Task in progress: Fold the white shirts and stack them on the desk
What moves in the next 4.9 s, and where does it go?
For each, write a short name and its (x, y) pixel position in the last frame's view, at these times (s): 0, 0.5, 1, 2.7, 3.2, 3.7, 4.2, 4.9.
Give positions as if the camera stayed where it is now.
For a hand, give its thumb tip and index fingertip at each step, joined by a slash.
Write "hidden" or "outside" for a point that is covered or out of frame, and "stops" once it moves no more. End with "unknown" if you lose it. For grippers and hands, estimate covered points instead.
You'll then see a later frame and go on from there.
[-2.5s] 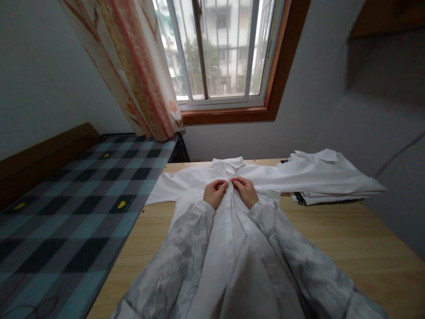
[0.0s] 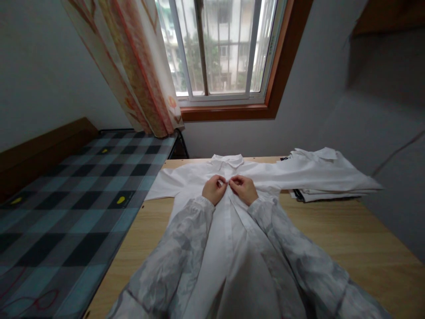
white long-sleeved button-up shirt: (230, 222) (230, 221) (230, 223) (234, 223) (238, 217) (239, 216) (240, 218) (235, 214)
left hand: (226, 184)/(225, 183) (225, 182)/(223, 182) (225, 185)/(224, 181) (209, 197)/(203, 185) (211, 189)/(204, 178) (212, 189)/(205, 179) (217, 194)/(218, 188) (229, 191)/(229, 191)
right hand: (229, 181)/(229, 183) (228, 183)/(229, 183) (233, 185)/(231, 184) (281, 202)/(277, 196) (286, 178)/(289, 186) (296, 198)/(290, 198) (282, 192)/(283, 191) (237, 187)/(237, 189)

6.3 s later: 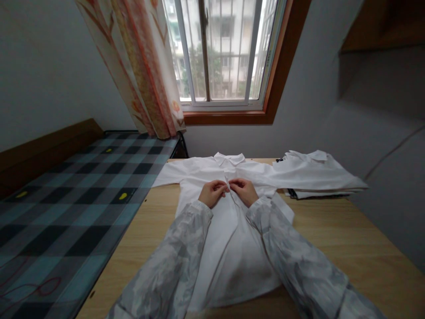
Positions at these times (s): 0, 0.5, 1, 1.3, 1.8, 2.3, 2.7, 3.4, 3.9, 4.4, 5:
right hand: (230, 185)/(228, 183) (227, 186)/(227, 185) (227, 187)/(227, 186) (226, 187)/(226, 186) (228, 185)/(229, 186) (228, 185)/(228, 186) (228, 186)/(228, 187) (229, 186)/(228, 188) (228, 187)/(229, 188) (229, 187)/(229, 188) (247, 202)/(241, 192)

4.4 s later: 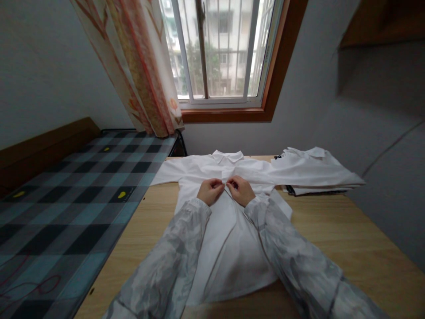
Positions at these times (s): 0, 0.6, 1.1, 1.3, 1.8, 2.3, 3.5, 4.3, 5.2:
left hand: (225, 186)/(224, 186) (225, 186)/(224, 179) (222, 186)/(222, 174) (221, 193)/(216, 187) (228, 203)/(225, 202) (230, 201)/(227, 200) (234, 203)/(230, 201) (230, 203)/(227, 201) (234, 205)/(229, 202)
right hand: (228, 184)/(227, 186) (245, 199)/(240, 190) (248, 225)/(246, 209) (244, 217)/(243, 207) (236, 203)/(237, 205) (231, 202)/(232, 204) stops

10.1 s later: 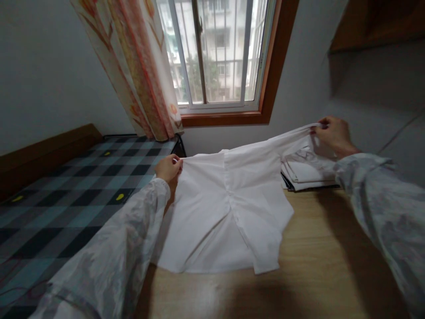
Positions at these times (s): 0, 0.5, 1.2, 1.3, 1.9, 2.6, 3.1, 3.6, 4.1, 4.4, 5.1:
white long-sleeved button-up shirt: (228, 192) (231, 182) (233, 183) stops
left hand: (182, 162)/(180, 164) (199, 176)/(194, 171) (225, 198)/(223, 203) (229, 197)/(227, 202) (235, 200)/(233, 206) (237, 199)/(236, 204) (237, 202)/(237, 205) (238, 201)/(238, 205) (241, 203)/(238, 205) (240, 202)/(236, 203) (239, 202)/(235, 204)

